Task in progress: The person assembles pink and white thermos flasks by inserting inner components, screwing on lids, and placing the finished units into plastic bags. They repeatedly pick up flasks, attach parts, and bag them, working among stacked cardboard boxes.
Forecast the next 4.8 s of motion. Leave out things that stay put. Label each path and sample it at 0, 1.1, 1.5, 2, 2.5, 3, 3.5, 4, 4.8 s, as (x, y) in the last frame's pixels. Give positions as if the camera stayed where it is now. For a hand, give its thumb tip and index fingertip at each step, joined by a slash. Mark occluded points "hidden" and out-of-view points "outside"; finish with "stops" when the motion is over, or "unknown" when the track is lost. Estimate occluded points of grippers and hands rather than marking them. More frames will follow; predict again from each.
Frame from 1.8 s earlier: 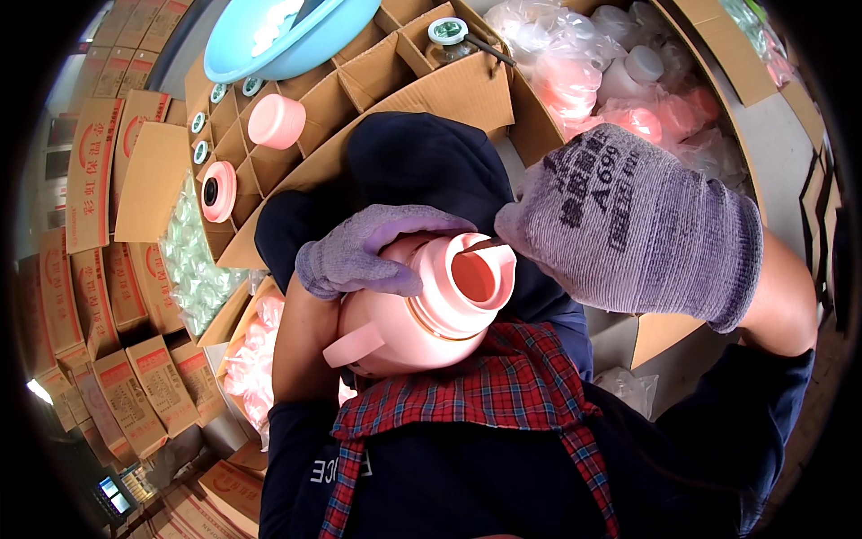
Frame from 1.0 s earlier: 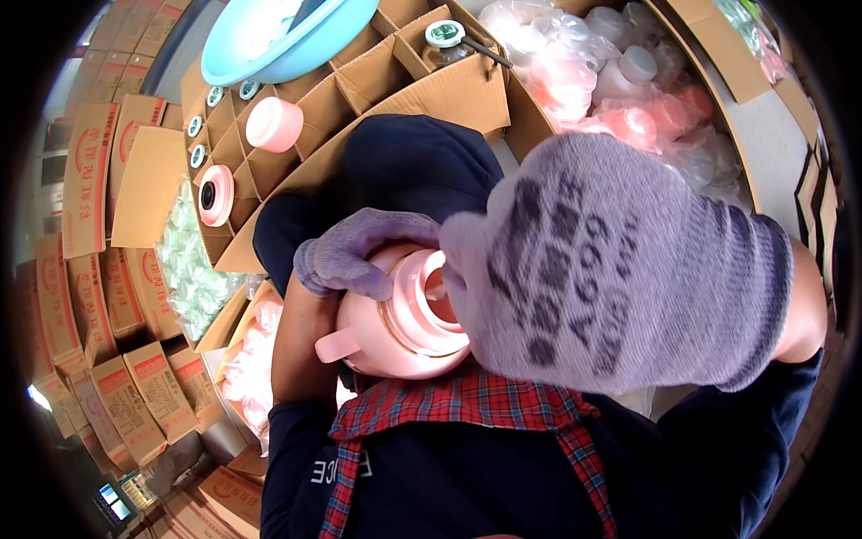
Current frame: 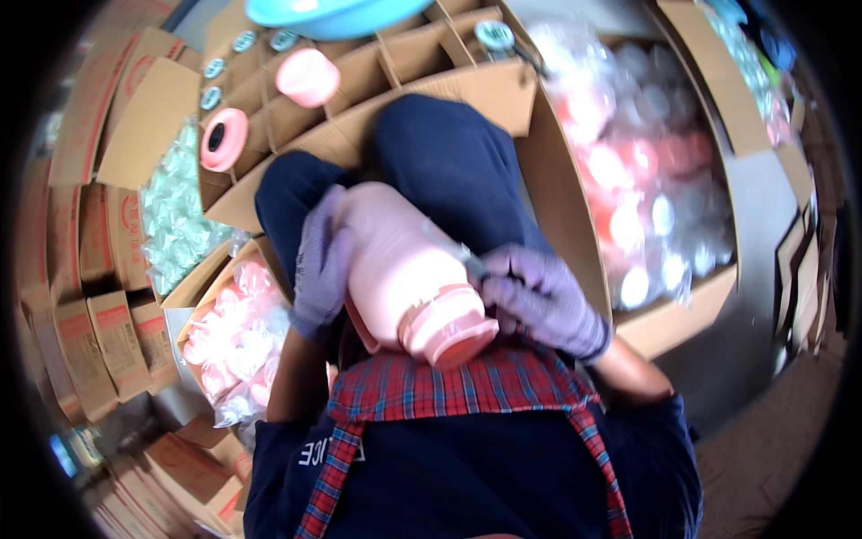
pink thermos body with handle: (404, 269) (385, 204) (385, 207) (389, 206) (389, 198) (374, 196) (375, 224) (375, 224) (503, 237)
thin metal knife: (461, 253) (524, 6) (510, 34) (520, 44) stops
silver glass liner: (283, 42) (283, 42) (283, 42) (283, 42) (267, 44) (250, 46) (189, 90) (476, 37) (493, 245)
left hand: (342, 231)/(335, 193) (326, 180)/(340, 158) (325, 182)/(340, 157) (335, 183)/(347, 157) (329, 177)/(326, 190) (317, 177)/(323, 138) (247, 105)/(153, 90) (315, 224)/(250, 141) (506, 320)/(437, 163)
right hand: (494, 283)/(478, 286) (553, 20)/(546, 9) (538, 44)/(528, 38) (534, 5)/outside (266, 56)/(268, 51) (236, 43)/(229, 33) (182, 141)/(132, 38) (572, 36)/(519, 23) (538, 227)/(528, 194)

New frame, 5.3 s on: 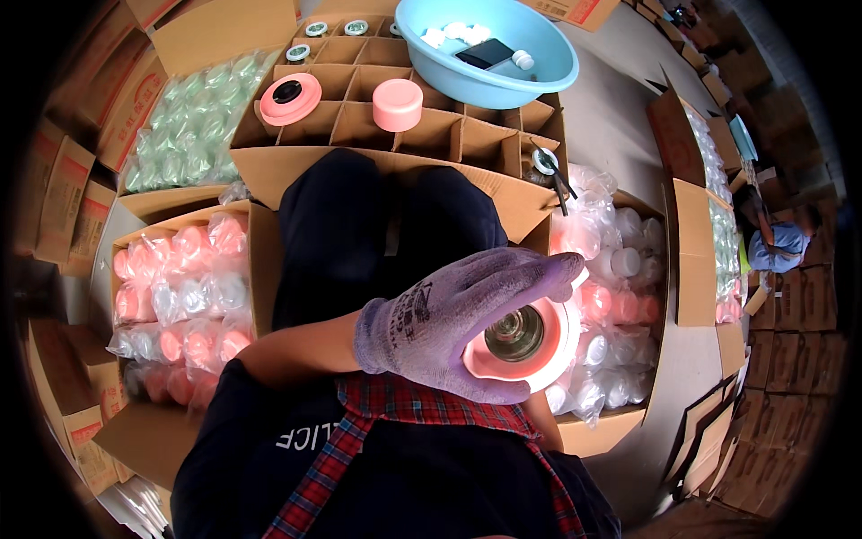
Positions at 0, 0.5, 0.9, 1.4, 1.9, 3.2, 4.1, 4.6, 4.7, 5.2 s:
pink thermos body with handle: (539, 337) (532, 257) (507, 272) (512, 257) (507, 257) (432, 239) (437, 252) (428, 246) (435, 261) (435, 249)
silver glass liner: (515, 333) (469, 260) (454, 273) (472, 235) hidden (437, 218) hidden hidden hidden hidden
white screw stopper: hidden hidden hidden (494, 109) (432, 224) hidden hidden hidden hidden hidden
pink base with black plug: (290, 97) (290, 97) (290, 97) (290, 97) (290, 97) (341, 88) (460, 186) (442, 176) (445, 192) (451, 180)
left hand: (523, 386)/(575, 256) (501, 304)/(504, 183) (448, 36)/(440, 18) (498, 126)/(511, 91) (442, 251)/(459, 171) (326, 98)/(290, 63) (399, 210)/(439, 205) (409, 181)/(421, 171) (426, 227)/(416, 192) (407, 197)/(426, 161)
right hand: (531, 298)/(521, 262) (607, 310)/(557, 265) (564, 284)/(539, 271) (562, 292)/(541, 274) (567, 304)/(549, 283) (490, 174)/(502, 129) (500, 233)/(466, 213) (465, 230)/(453, 193) (490, 211)/(464, 211) (469, 220)/(482, 179)

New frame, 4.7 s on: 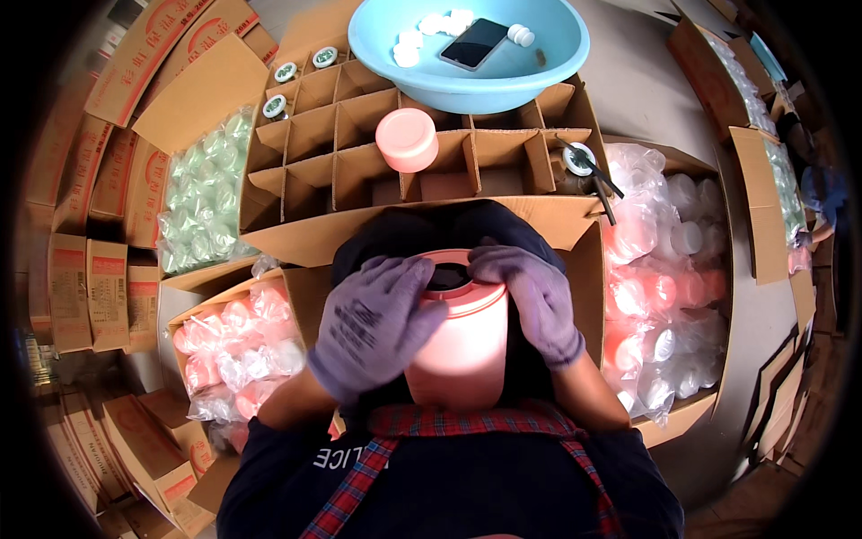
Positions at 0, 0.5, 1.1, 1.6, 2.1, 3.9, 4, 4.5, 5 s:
pink thermos body with handle: (458, 348) (456, 333) (441, 333) (448, 368) (475, 405) (447, 396) (448, 395) (462, 389) (452, 402)
pink base with black plug: (450, 278) (453, 260) (441, 264) (461, 331) (519, 409) (492, 418) (494, 417) (510, 407) (496, 422)
pronged T-handle wrench: (603, 201) (603, 201) (603, 201) (603, 201) (603, 201) (494, 424) (495, 427) (546, 397) (506, 432)
left hand: (442, 310)/(423, 269) (417, 273)/(427, 223) (394, 245)/(405, 207) (421, 264)/(457, 222) (476, 385)/(458, 372) (431, 390)/(450, 345) (435, 390)/(453, 345) (445, 434)/(431, 394) (435, 401)/(447, 353)
right hand: (511, 276)/(483, 275) (486, 298)/(496, 232) (466, 419)/(477, 285) (494, 447)/(468, 357) (491, 434)/(507, 341) (533, 451)/(525, 443) (533, 449)/(525, 442) (581, 404)/(562, 393) (532, 441)/(517, 435)

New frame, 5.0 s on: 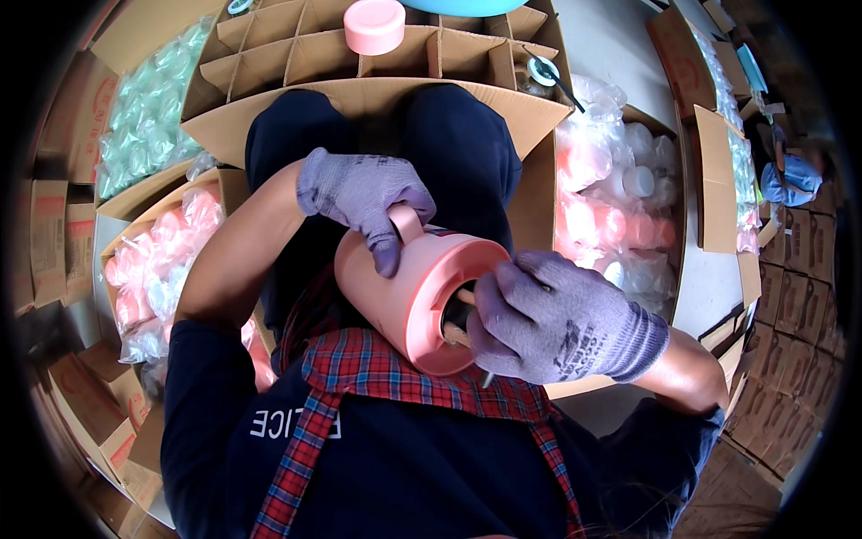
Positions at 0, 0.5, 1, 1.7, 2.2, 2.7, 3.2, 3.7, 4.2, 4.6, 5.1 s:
pink thermos body with handle: (401, 290) (417, 268) (376, 170) (386, 197) (383, 202) (379, 213) (416, 238) (230, 273) (208, 375) (206, 384) (275, 238)
white screw stopper: hidden hidden hidden (413, 146) (418, 185) (399, 163) (472, 200) hidden hidden hidden hidden
pink base with black plug: (458, 307) (476, 287) hidden hidden hidden hidden hidden hidden hidden hidden hidden
pink cup lid: (374, 26) (374, 26) (374, 26) (374, 26) (374, 26) (376, 28) (393, 143) (404, 208) (410, 245) (445, 232) (517, 206)
pronged T-handle wrench: (469, 323) (498, 289) (520, 187) (534, 94) stops
left hand: (383, 284)/(398, 234) (400, 327)/(383, 276) (295, 224)/(305, 184) (341, 214)/(330, 220) (333, 241)/(318, 236) (330, 241)/(323, 239) (361, 285)/(347, 257) (168, 276)/(179, 263) (118, 315)/(124, 312) (102, 313)/(106, 310) (206, 244)/(214, 239)
right hand: (499, 335)/(485, 321) (498, 302)/(507, 278) (549, 95)/(560, 75) outside outside (413, 29)/outside (415, 76)/(402, 66) (423, 167)/(421, 162) (375, 274)/(374, 268) (407, 247)/(409, 240) (439, 151)/(423, 123)

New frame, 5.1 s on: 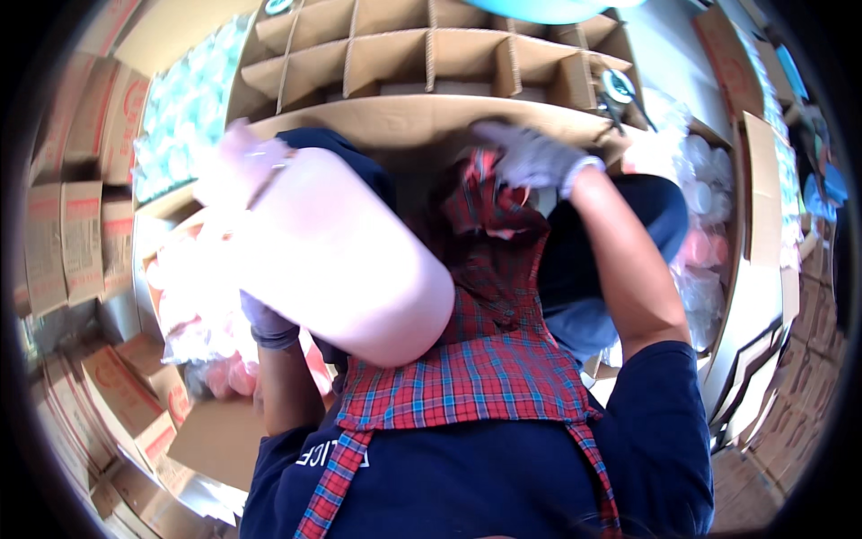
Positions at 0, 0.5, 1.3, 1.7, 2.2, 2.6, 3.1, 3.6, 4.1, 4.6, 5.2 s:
pink thermos body with handle: (337, 256) (498, 269) (506, 270) (473, 244) (465, 233) (466, 250) (483, 266) (497, 279) (488, 269) (477, 264) (485, 286)
pink cup lid: (589, 231) (715, 208) (561, 202) (524, 141) (481, 149) (492, 163) (532, 174) (499, 200) (474, 177) (501, 149) (502, 173)
left hand: (260, 261)/(269, 254) (459, 258)/(452, 251) (492, 306)/(474, 287) (542, 312)/(527, 267) (541, 305)/(532, 252) (531, 322)/(537, 289) (544, 332)/(558, 294) (509, 345)/(486, 328) (518, 330)/(508, 304) (502, 164)/(497, 113) (478, 169)/(472, 140)
right hand: (511, 169)/(491, 136) (701, 183)/(732, 125) (586, 255)/(577, 148) (580, 130)/(532, 100) (509, 141)/(496, 103) (502, 164)/(509, 117) (580, 165)/(548, 123) (491, 175)/(464, 132) (450, 159)/(467, 110) (543, 232)/(545, 184) (524, 130)/(503, 105)

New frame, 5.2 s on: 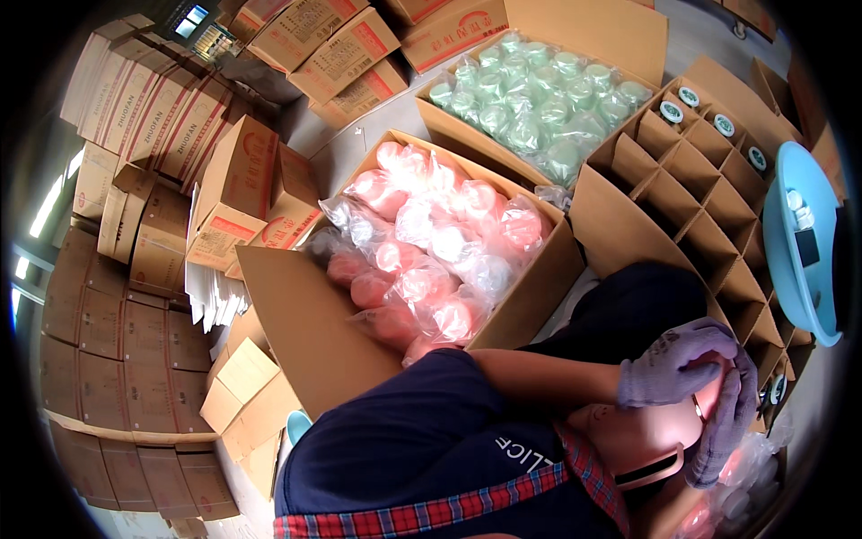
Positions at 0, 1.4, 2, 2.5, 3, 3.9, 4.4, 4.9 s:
pink thermos body with handle: (640, 434) (631, 419) (637, 431) (635, 431) (637, 435) (636, 428) (638, 422) (661, 441)
pink cup lid: (710, 384) (713, 381) (717, 391) (715, 390) (718, 403) (718, 383) (717, 378) hidden
pink flask in plastic bag: (376, 194) (376, 194) (376, 194) (374, 182) (370, 188) (354, 184) (367, 184) (367, 184)
crumpled clear plastic bag: (554, 197) (554, 197) (554, 197) (554, 197) (554, 197) (554, 197) (554, 197) (752, 330)
left hand: (708, 372)/(723, 357) (367, 159)/(362, 147) (370, 196)/(374, 181) (337, 164)/(336, 151) (342, 149)/(341, 145) (304, 142)/(305, 135) (509, 225)/(515, 182) (767, 282)/(780, 241)
right hand: (738, 373)/(738, 347) (740, 386)/(742, 366) (734, 401)/(747, 374) (738, 392)/(746, 370) (733, 414)/(749, 388) (732, 394)/(750, 371) (729, 392)/(750, 368) (735, 345)/(762, 319)

